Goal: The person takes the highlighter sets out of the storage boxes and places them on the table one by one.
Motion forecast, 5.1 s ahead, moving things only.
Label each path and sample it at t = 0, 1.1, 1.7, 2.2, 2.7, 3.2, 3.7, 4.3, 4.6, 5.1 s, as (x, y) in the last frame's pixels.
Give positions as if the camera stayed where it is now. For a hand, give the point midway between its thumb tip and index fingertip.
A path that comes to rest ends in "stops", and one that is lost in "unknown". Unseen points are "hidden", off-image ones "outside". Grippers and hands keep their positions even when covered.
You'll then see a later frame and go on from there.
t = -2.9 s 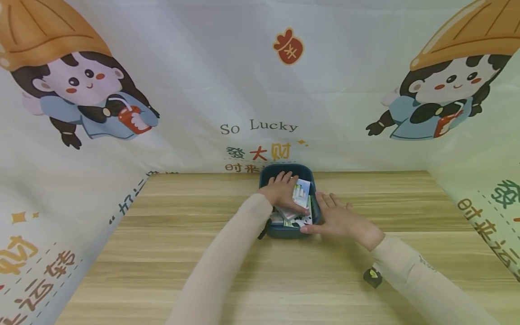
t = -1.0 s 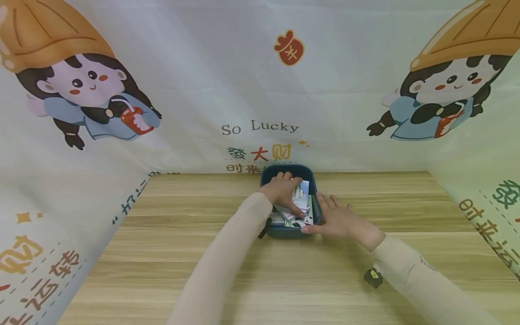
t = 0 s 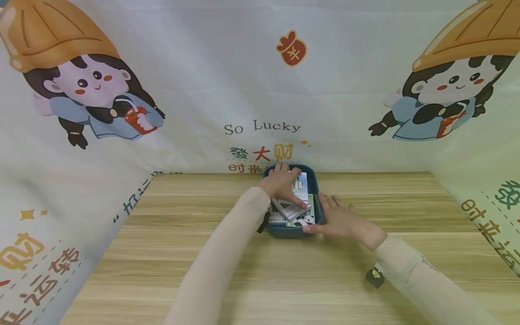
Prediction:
light blue cartoon highlighter box: (293, 188) (289, 190) (283, 193) (283, 199) (281, 203) (281, 206) (281, 211) (280, 220) (280, 221) (277, 231)
left hand: (295, 187) (290, 189) (285, 192) (285, 198) (284, 202) (283, 205) (283, 209) (282, 216) (282, 218) (280, 226)

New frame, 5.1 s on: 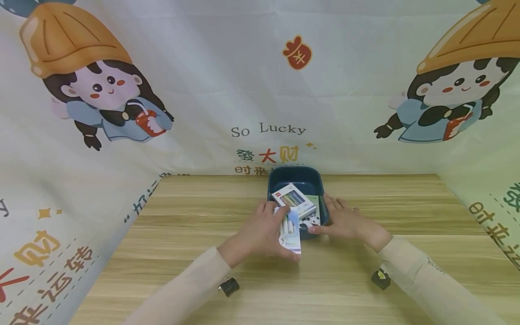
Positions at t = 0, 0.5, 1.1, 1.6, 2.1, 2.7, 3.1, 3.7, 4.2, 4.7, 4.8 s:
light blue cartoon highlighter box: (283, 231) (283, 237) (282, 241) (286, 251) (291, 259) (299, 267) (300, 268) (308, 273) (316, 276) (323, 277) (324, 278)
left hand: (286, 227) (286, 233) (285, 238) (289, 247) (295, 254) (301, 261) (302, 262) (310, 266) (317, 269) (323, 271) (325, 271)

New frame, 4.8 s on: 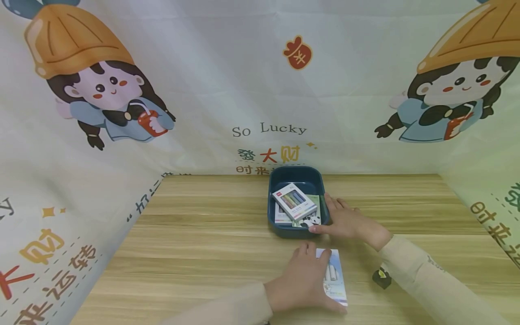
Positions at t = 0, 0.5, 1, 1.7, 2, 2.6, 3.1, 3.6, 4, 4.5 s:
light blue cartoon highlighter box: (325, 277) (332, 278) (339, 279) (343, 281) stops
left hand: (325, 270) (331, 272) (338, 273) (341, 276) (342, 276) (341, 278) (341, 279) (343, 278) (335, 274) (322, 276)

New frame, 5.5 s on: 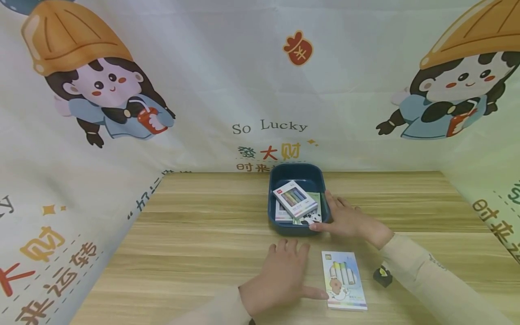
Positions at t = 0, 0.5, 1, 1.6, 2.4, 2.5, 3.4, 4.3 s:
left hand: (306, 260) (303, 254) (294, 231) (285, 207) (292, 190) (292, 189) (298, 186) (297, 192)

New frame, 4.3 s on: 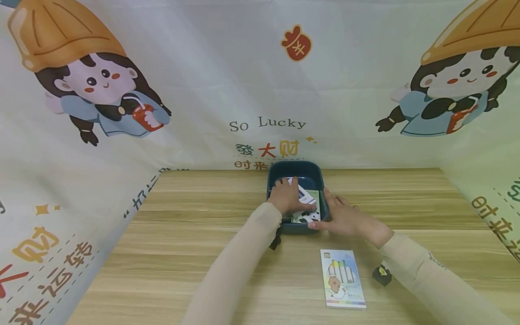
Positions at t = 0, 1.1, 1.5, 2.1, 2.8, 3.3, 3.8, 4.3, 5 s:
white highlighter box with red logo: (294, 195) (295, 193) (295, 193) (296, 188) (290, 188) (282, 189) (275, 190) (273, 192) (273, 198)

